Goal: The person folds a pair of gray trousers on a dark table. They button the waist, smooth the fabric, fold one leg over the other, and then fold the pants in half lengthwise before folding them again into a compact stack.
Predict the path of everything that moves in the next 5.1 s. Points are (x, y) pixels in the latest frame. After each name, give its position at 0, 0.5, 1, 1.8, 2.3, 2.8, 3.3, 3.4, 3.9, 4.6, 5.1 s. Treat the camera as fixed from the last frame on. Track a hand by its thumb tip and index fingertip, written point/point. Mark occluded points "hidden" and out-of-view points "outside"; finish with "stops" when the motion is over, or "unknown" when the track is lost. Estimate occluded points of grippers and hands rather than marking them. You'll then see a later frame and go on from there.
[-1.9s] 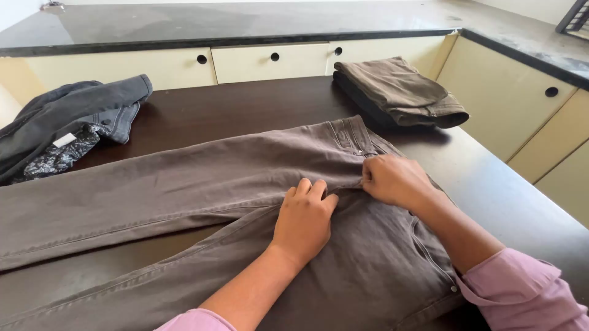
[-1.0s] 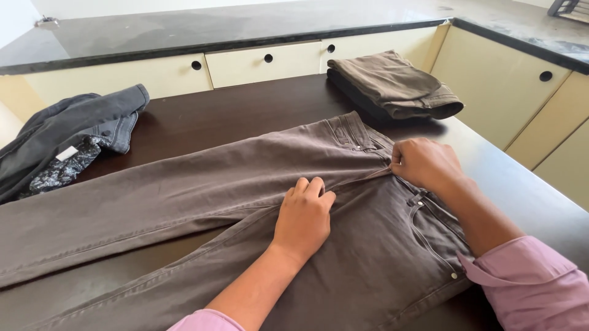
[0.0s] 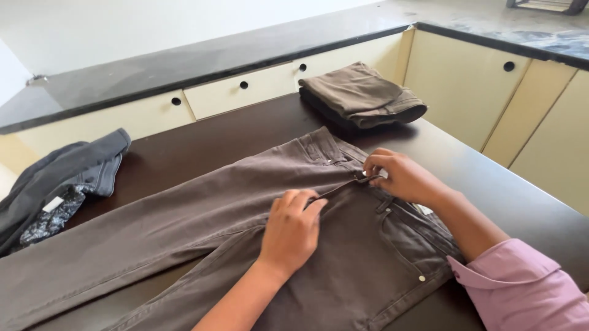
gray trousers: (258, 225) (280, 222) (277, 220) (285, 217) stops
left hand: (318, 215)/(324, 200) (348, 186)/(356, 180) (373, 176)/(369, 168) (377, 176)/(372, 172) (378, 174)/(372, 168) (377, 175)/(372, 165) (374, 172)/(371, 165) (375, 170)/(370, 163) (373, 171)/(364, 165) (371, 169)/(361, 165) (369, 171)/(366, 166)
right hand: (374, 184)/(368, 173) (384, 185)/(379, 176) (384, 171)/(376, 162) (378, 176)/(375, 168) (376, 175)/(375, 171) (387, 173)/(376, 164) (388, 174)/(375, 161) (385, 174)/(374, 162) (379, 175)/(368, 166) (373, 177)/(367, 169) (376, 180)/(370, 164)

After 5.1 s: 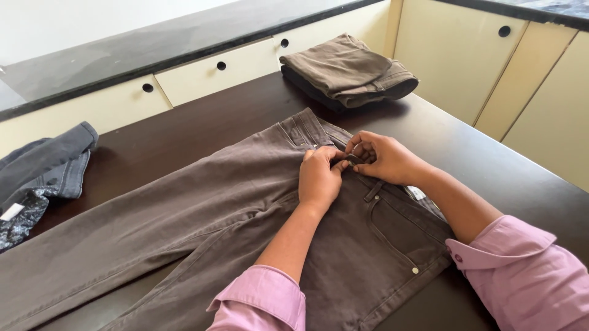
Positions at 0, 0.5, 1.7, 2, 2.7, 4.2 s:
left hand: (347, 162)/(344, 157) (344, 167)/(345, 158) (346, 161)/(344, 161) (348, 162)/(344, 161) (359, 167)/(346, 161) (335, 173)/(345, 158)
right hand: (355, 171)/(348, 154) (354, 170)/(351, 157) (356, 166)/(354, 159) (358, 169)/(353, 158) (357, 167)/(354, 160) (363, 141)/(362, 140)

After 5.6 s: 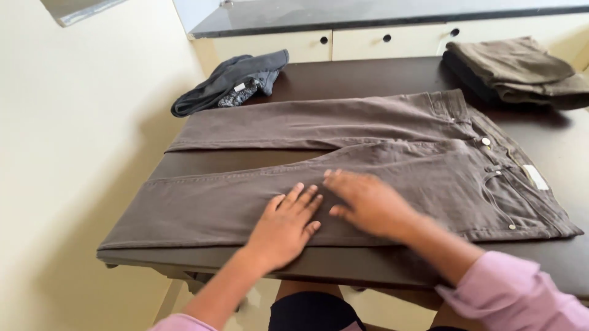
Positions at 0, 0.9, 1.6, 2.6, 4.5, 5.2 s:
gray trousers: (345, 152) (357, 161) (361, 162) (354, 154) (377, 166) (372, 182)
left hand: (313, 221)/(314, 197) (220, 235)/(226, 212) (342, 211)/(340, 207) (276, 190)/(281, 167) (160, 233)/(157, 224) (171, 171)/(175, 163)
right hand: (339, 210)/(335, 177) (494, 190)/(494, 165) (375, 261)/(365, 247) (360, 185)/(356, 157) outside outside

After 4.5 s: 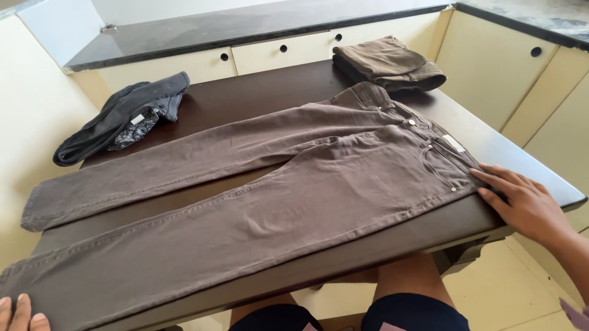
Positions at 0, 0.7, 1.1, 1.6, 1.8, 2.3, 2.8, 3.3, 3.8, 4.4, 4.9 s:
gray trousers: (290, 164) (292, 179) (298, 177) (302, 172) (306, 171) (311, 168) (310, 169) (320, 173) (294, 175) (278, 183) (283, 175)
left hand: (59, 313)/(51, 304) (60, 232)/(63, 222) (176, 156)/(168, 139) (205, 162)/(205, 144) (239, 173)/(240, 157) (238, 172)/(240, 171) (210, 151)/(207, 144) (184, 165)/(181, 150) (113, 263)/(102, 248) (45, 210)/(36, 215) (57, 217)/(61, 207)
right hand: (480, 192)/(474, 170) (474, 163)/(486, 173) (386, 111)/(403, 100) (413, 97)/(430, 95) (406, 105)/(420, 102) (420, 115)/(429, 103) (425, 128)/(451, 109) (440, 136)/(466, 123) (333, 140)/(323, 121) (269, 169)/(255, 160) (277, 165)/(263, 157)

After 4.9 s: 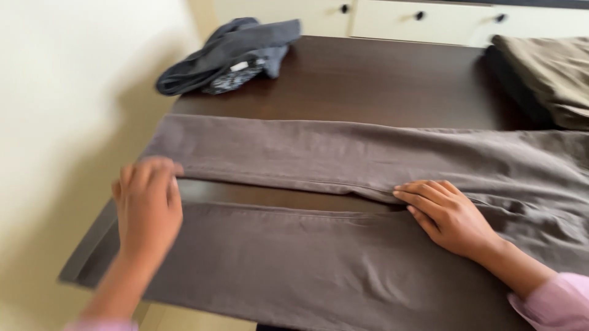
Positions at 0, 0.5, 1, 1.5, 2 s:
gray trousers: (387, 198) (405, 213) (389, 199) (412, 200) (455, 218)
right hand: (411, 211)/(396, 193) outside outside outside outside

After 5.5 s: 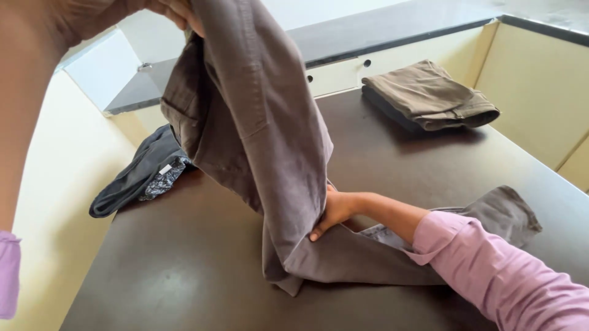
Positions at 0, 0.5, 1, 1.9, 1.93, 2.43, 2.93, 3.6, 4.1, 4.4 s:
gray trousers: (281, 175) (282, 168) (275, 24) (311, 175) (307, 173) (294, 187) (283, 169) (300, 180) (293, 181) (294, 183)
right hand: (319, 242)/(301, 209) (357, 211)/(363, 193) outside (392, 164)/(402, 138) (391, 156)/(399, 131) (417, 184)/(402, 168) (428, 109)/(441, 101) (513, 184)/(500, 166) unknown

